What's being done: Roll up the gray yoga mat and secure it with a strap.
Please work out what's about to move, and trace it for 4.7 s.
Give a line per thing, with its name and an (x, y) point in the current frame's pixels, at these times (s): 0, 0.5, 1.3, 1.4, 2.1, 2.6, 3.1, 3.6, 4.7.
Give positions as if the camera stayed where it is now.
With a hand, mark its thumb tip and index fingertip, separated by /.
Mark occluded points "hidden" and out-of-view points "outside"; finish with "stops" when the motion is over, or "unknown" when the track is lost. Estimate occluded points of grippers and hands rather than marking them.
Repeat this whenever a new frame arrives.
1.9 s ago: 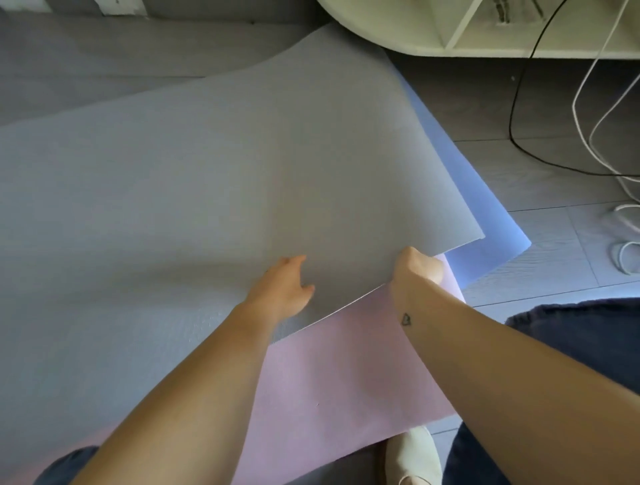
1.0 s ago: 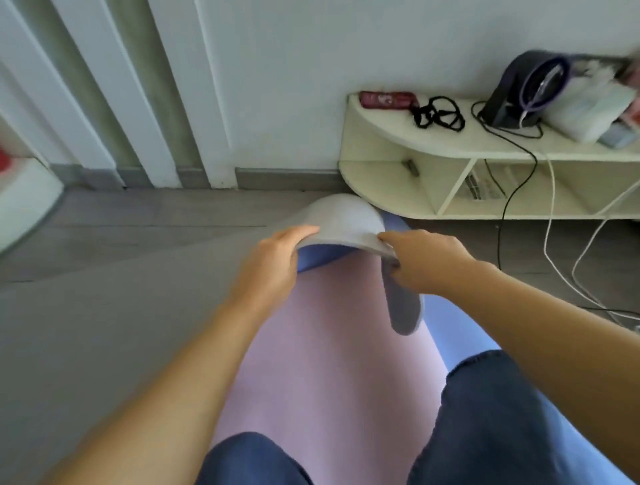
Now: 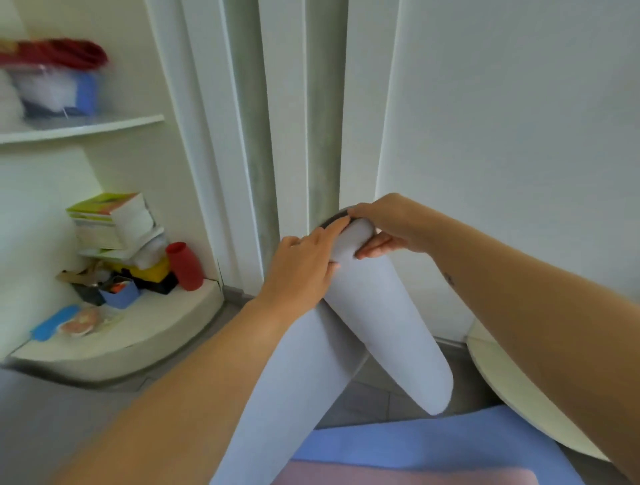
gray yoga mat: (320, 345) (285, 205) outside outside (410, 89) (385, 126) (380, 133) (394, 125) (366, 115)
left hand: (337, 257)/(344, 208) (288, 56)/(309, 48) outside outside outside (332, 66)/(360, 26) (332, 75)/(328, 33) (358, 48)/(379, 57) (359, 24)/(380, 18)
right hand: (347, 211)/(351, 227) (337, 207)/(346, 140) outside outside (461, 27)/outside (433, 102)/(433, 51) (409, 74)/(423, 59) (430, 84)/(410, 67) (429, 29)/(407, 19)

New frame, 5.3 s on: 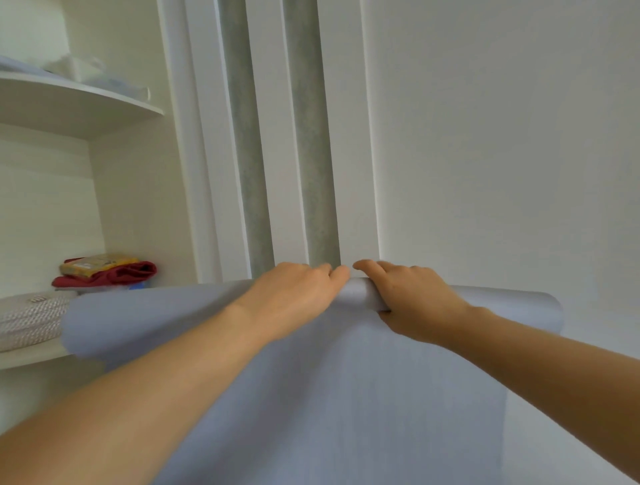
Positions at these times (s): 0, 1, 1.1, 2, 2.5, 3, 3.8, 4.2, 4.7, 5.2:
gray yoga mat: (335, 365) (347, 377) (349, 383) (273, 386) (261, 406) (251, 386) (253, 423) (326, 421) (263, 416) (265, 420)
left hand: (305, 291)/(324, 286) (306, 311)/(329, 280) (324, 323)/(330, 275) (337, 327)/(346, 316) (317, 342)/(324, 341) (323, 337)/(332, 321) (305, 351)/(301, 354) (290, 343)/(297, 344) (307, 346)/(323, 341) (309, 354)/(305, 357)
right hand: (377, 293)/(354, 261) (377, 307)/(362, 289) (378, 304)/(364, 286) (349, 346)/(344, 327) (355, 385)/(337, 349) (347, 363)/(338, 343) (373, 400)/(341, 344) (366, 373)/(329, 335) (330, 399)/(310, 358) (325, 390)/(314, 353)

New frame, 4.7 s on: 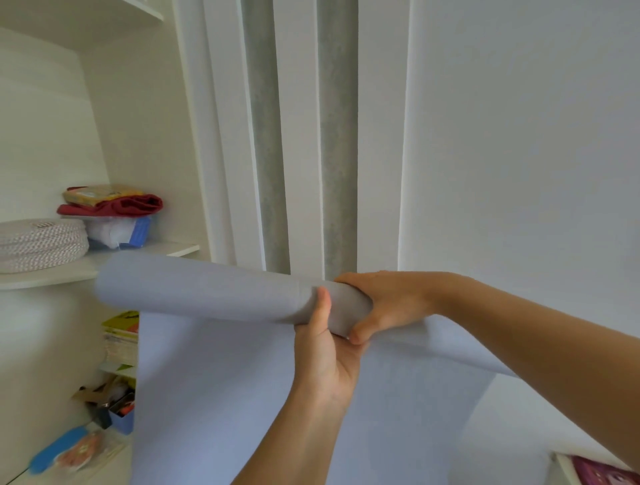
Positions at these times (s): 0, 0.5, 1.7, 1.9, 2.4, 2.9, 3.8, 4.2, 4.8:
gray yoga mat: (275, 350) (276, 354) (257, 304) (262, 319) (286, 316) (331, 358) (282, 287) (280, 296) (298, 310)
left hand: (324, 284)/(340, 282) (325, 293)/(319, 297) (357, 267)/(338, 269) (340, 287)/(333, 279) (353, 289)/(355, 273) (350, 317)/(337, 326) (357, 265)/(357, 252) (345, 277)/(341, 268) (213, 218)/(161, 207)
right hand: (346, 339)/(326, 297) (339, 330)/(330, 293) (344, 302)/(353, 263) (334, 326)/(335, 281) (349, 319)/(341, 298) (371, 303)/(362, 276) (352, 293)/(344, 247) (341, 299)/(337, 266) (362, 285)/(351, 244)

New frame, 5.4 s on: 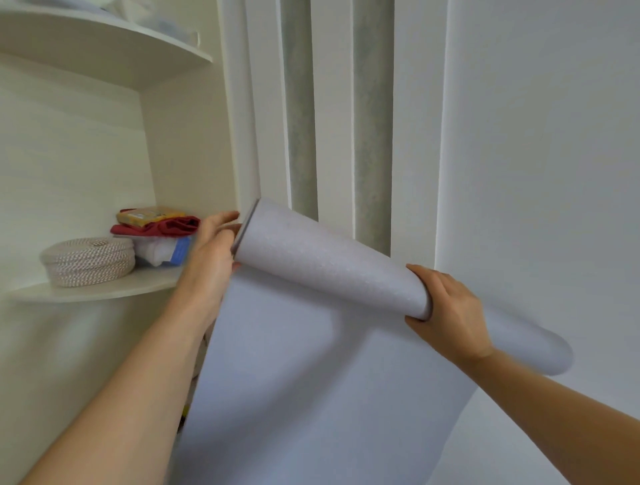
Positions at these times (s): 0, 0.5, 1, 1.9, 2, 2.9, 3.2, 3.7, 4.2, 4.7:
gray yoga mat: (335, 335) (324, 401) outside outside outside outside outside outside outside outside
left hand: (230, 228)/(240, 209) (334, 309)/(286, 291) (385, 476)/(352, 434) outside outside outside outside outside outside outside
right hand: (412, 317)/(409, 270) (375, 419)/(383, 367) outside outside outside outside outside outside outside outside

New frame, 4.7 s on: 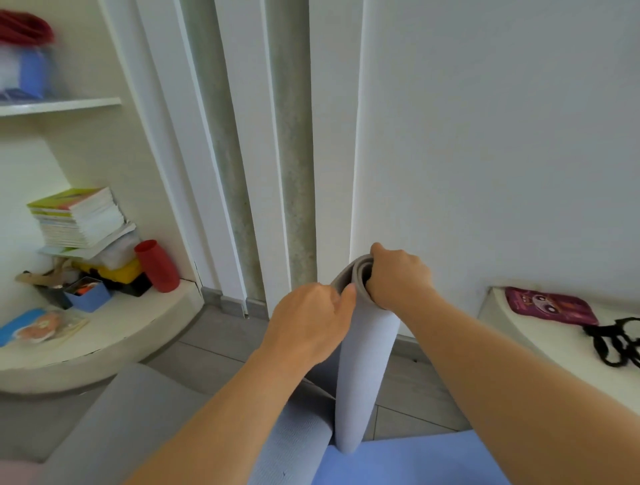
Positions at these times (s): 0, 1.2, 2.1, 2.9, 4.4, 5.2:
gray yoga mat: (325, 390) (345, 389) (311, 292) (314, 327) (318, 317) (346, 320)
left hand: (350, 282)/(329, 321) (371, 290)/(361, 293) (300, 232)/(335, 182) (328, 266)/(321, 258) (298, 271)/(321, 248) (333, 254)/(322, 269)
right hand: (379, 271)/(377, 262) (362, 299)/(370, 295) (378, 189)/(378, 184) (357, 270)/(357, 269) (348, 252)/(352, 228) (371, 257)/(376, 256)

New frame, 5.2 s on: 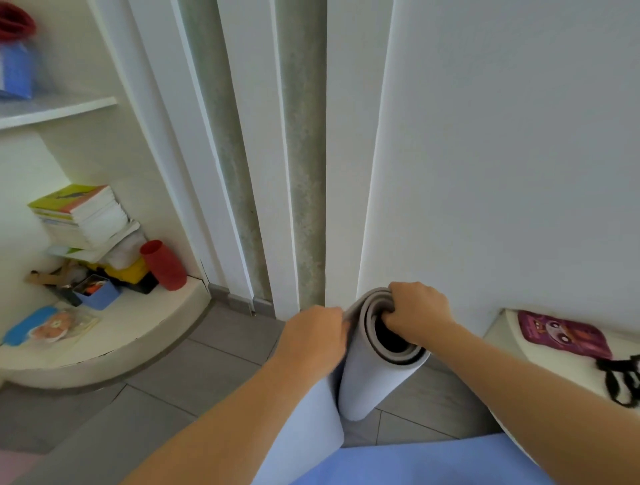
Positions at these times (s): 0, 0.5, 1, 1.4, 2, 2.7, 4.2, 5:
gray yoga mat: (360, 380) (375, 384) (383, 378) (401, 371) (406, 368) (406, 389) (374, 370) (388, 372)
left hand: (348, 310)/(336, 323) (387, 324)/(369, 327) (381, 304)/(365, 309) (396, 313)/(390, 309) (379, 336)/(416, 297) (374, 332)/(412, 322) (372, 320)/(360, 319) (373, 335)/(365, 320)
right hand: (387, 308)/(392, 303) (415, 322)/(428, 327) (396, 318)/(403, 314) (422, 311)/(432, 313) (438, 307)/(443, 307) (404, 329)/(402, 311) (392, 306)/(399, 302) (389, 308)/(393, 300)

